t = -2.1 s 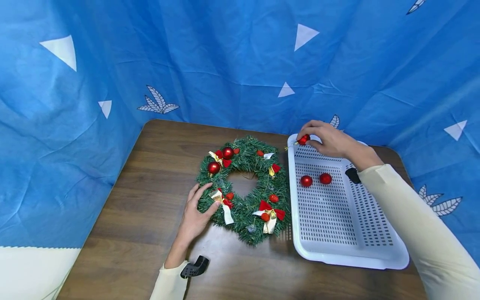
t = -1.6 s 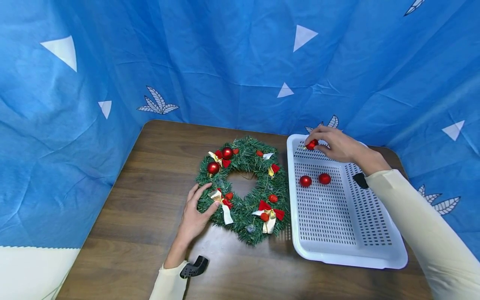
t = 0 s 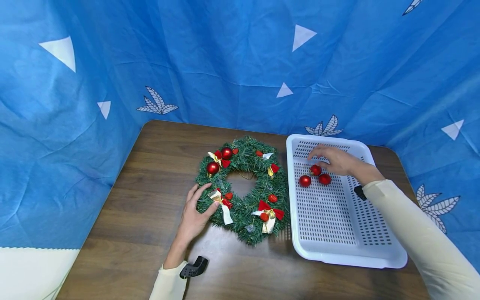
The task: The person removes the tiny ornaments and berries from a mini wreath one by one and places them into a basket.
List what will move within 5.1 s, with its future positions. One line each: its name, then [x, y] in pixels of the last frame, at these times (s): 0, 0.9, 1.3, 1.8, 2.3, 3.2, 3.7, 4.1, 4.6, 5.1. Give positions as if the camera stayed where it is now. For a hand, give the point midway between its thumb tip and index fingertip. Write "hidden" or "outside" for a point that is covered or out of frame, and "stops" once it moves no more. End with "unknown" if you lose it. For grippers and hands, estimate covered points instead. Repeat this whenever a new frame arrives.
right hand: [314, 164] [306, 148] [294, 141] [278, 140] [269, 143] [246, 148] [234, 152] [227, 154] [223, 155] [223, 157]

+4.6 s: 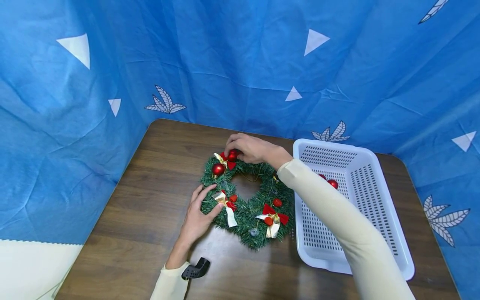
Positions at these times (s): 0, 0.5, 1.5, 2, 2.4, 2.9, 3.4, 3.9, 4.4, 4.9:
shiny red ball ornament: [233, 155] [233, 155] [243, 150] [260, 147] [267, 147] [276, 150] [288, 153] [301, 153] [312, 155] [315, 159]
right hand: [230, 157] [230, 158] [241, 153] [257, 150] [265, 151] [274, 154] [285, 154] [299, 155] [310, 158] [313, 161]

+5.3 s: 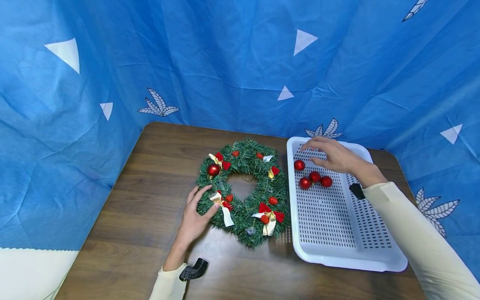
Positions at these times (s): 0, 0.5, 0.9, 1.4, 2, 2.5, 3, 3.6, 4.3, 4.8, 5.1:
shiny red ball ornament: [214, 170] [214, 170] [214, 170] [214, 170] [214, 170] [214, 170] [213, 169] [214, 170] [226, 165] [247, 160] [257, 155]
right hand: [307, 156] [300, 153] [285, 152] [253, 157] [226, 165] [213, 171] [211, 173] [210, 175] [223, 169] [244, 164] [255, 160]

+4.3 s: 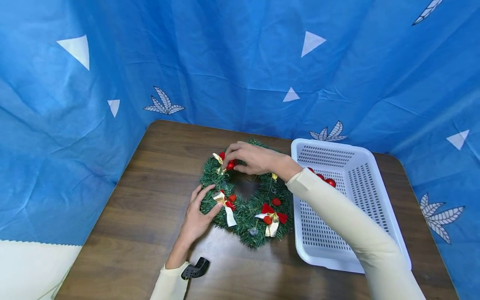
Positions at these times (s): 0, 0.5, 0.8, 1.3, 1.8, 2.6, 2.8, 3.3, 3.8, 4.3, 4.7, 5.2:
shiny red ball ornament: [231, 165] [252, 160] [262, 157] [279, 154] [298, 154] [324, 178] [327, 179] [331, 185] [331, 187] [314, 208] stops
right hand: [227, 169] [249, 164] [260, 161] [278, 158] [298, 157] [325, 181] [327, 184] [330, 188] [331, 189] [333, 188] [331, 188] [327, 186]

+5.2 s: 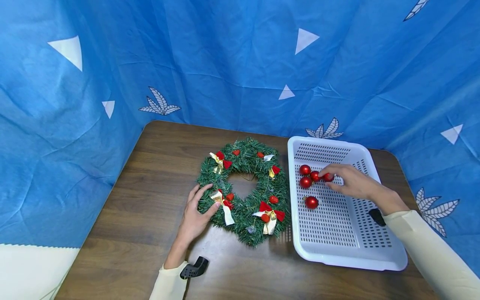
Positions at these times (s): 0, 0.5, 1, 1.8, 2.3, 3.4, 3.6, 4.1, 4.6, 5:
right hand: [324, 183] [320, 180] [313, 179] [298, 184] [289, 188] [272, 200] [272, 203] stops

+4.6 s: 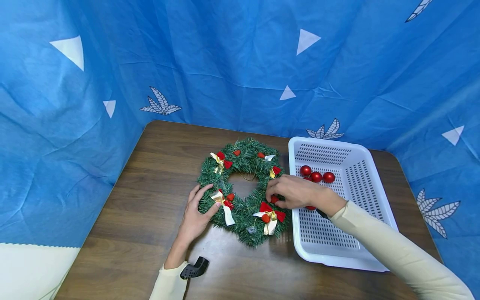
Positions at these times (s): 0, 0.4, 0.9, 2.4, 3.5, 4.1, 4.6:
small red berry: [275, 199] [275, 198] [278, 195] [303, 189] [326, 194] [324, 202] [324, 202]
right hand: [272, 206] [273, 205] [275, 201] [300, 197] [324, 200] [324, 197] [319, 195]

